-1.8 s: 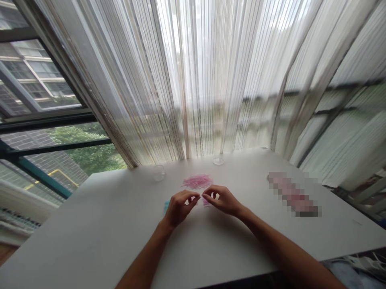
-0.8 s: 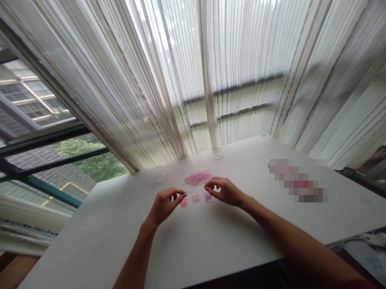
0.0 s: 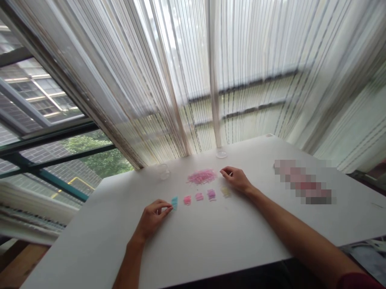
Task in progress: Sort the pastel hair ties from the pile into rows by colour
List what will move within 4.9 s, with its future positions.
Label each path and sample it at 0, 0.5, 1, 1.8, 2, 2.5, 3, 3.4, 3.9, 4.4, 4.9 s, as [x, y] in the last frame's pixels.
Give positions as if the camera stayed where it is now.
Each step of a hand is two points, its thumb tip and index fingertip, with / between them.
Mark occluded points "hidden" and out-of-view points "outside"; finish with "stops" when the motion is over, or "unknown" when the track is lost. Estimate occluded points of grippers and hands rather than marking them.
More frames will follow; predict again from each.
left hand: [172, 208]/[173, 208] [173, 212]/[172, 206] [183, 182]/[185, 180] [188, 178]/[188, 179] [189, 178]/[189, 179] [187, 173]/[187, 172] [188, 174]/[187, 173] [211, 177]/[209, 176] [201, 186]/[199, 170] [191, 179]/[193, 173] [192, 178]/[192, 176]
right hand: [221, 172]/[221, 174] [221, 172]/[220, 175] [221, 172]/[219, 172] [221, 172]/[219, 173] [221, 173]/[219, 174] [221, 172]/[219, 173] [221, 172]/[219, 173] [214, 178]/[212, 177] [219, 166]/[218, 168] [209, 164]/[210, 166] [212, 166]/[213, 167]

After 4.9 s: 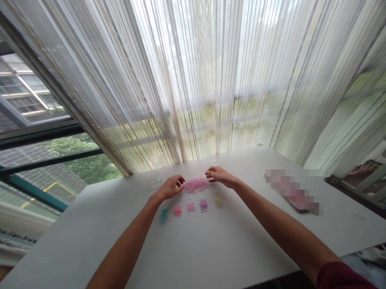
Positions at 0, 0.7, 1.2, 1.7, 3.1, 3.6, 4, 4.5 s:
pink hair tie: hidden hidden hidden [201, 194] [196, 200] [191, 199] [195, 200] [196, 201]
left hand: [184, 186]/[184, 183] [206, 188]/[207, 177] [196, 176]/[198, 172] [196, 201]/[195, 193] [192, 204]/[194, 203] [189, 202]/[191, 201] [192, 204]/[193, 202] [193, 205]/[195, 203]
right hand: [205, 173]/[206, 175] [214, 174]/[214, 177] [213, 173]/[214, 176] [202, 195]/[202, 194] [200, 202]/[200, 204] [203, 197]/[201, 196] [199, 203]/[199, 203] [200, 202]/[199, 204]

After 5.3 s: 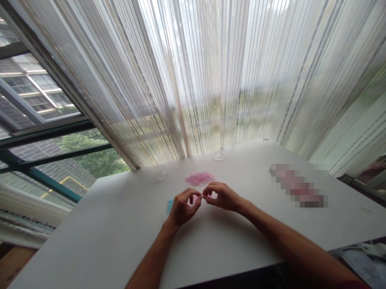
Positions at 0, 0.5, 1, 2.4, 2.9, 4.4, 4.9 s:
pink hair tie: [202, 196] [201, 195] [187, 189] [185, 191] [188, 196] [183, 209] [183, 209]
left hand: [200, 198]/[201, 197] [199, 198]/[199, 197] [186, 191]/[186, 191] [185, 193]/[183, 192] [188, 198]/[188, 198] [180, 199]/[182, 199] [193, 176]/[195, 171]
right hand: [205, 197]/[204, 199] [205, 197]/[206, 198] [214, 180]/[214, 182] [220, 175]/[219, 176] stops

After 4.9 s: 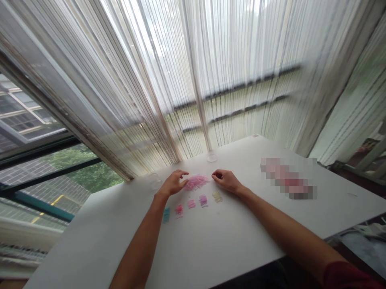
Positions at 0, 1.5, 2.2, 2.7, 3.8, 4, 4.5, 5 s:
light pink hair tie: hidden hidden [203, 181] [203, 180] [194, 201] stops
left hand: [188, 181]/[189, 175] [198, 191]/[202, 189] [200, 188]/[202, 189] [202, 184]/[203, 183] [191, 203]/[192, 202] [193, 204]/[195, 202] stops
right hand: [213, 176]/[212, 178] [211, 180]/[210, 180] [212, 182]/[211, 182] [211, 180]/[209, 181] [199, 202]/[198, 198] [199, 202]/[200, 203] stops

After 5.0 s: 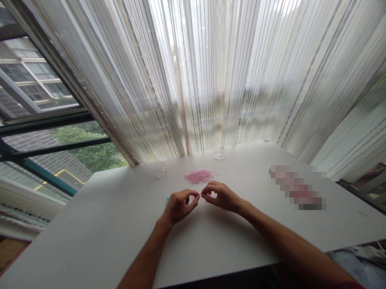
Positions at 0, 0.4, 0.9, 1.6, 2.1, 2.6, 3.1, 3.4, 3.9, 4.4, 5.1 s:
light pink hair tie: [200, 195] [201, 196] [200, 195] [188, 186] [199, 193] [174, 188] [178, 192] [172, 196] [177, 204] [191, 201] [207, 203]
left hand: [197, 198]/[199, 198] [198, 198]/[199, 198] [197, 198]/[199, 198] [187, 187]/[186, 187] [196, 195]/[196, 194] [174, 188]/[172, 189] [178, 193]/[177, 193] [172, 197]/[170, 197] [176, 204]/[176, 205] [190, 202]/[191, 202] [205, 204]/[204, 203]
right hand: [203, 198]/[203, 198] [203, 197]/[204, 198] [204, 198]/[203, 198] [206, 193]/[204, 192] [204, 195]/[203, 195] [220, 172]/[219, 174] stops

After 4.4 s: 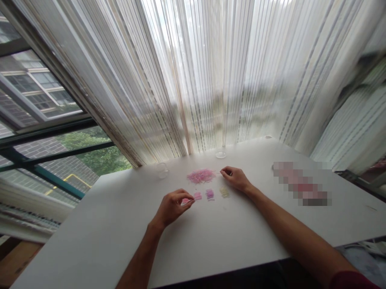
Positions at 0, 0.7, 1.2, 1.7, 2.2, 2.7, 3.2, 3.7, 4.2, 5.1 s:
light pink hair tie: [194, 200] [210, 202] [211, 202] [206, 197] [185, 205] [185, 205] [185, 204] hidden hidden hidden
left hand: [193, 202]/[194, 201] [208, 202]/[208, 202] [209, 203]/[209, 202] [204, 198]/[204, 197] [184, 206]/[184, 207] [183, 204]/[183, 205] [191, 177]/[192, 175] [207, 179]/[209, 174] [203, 171]/[204, 171] [203, 172]/[204, 172]

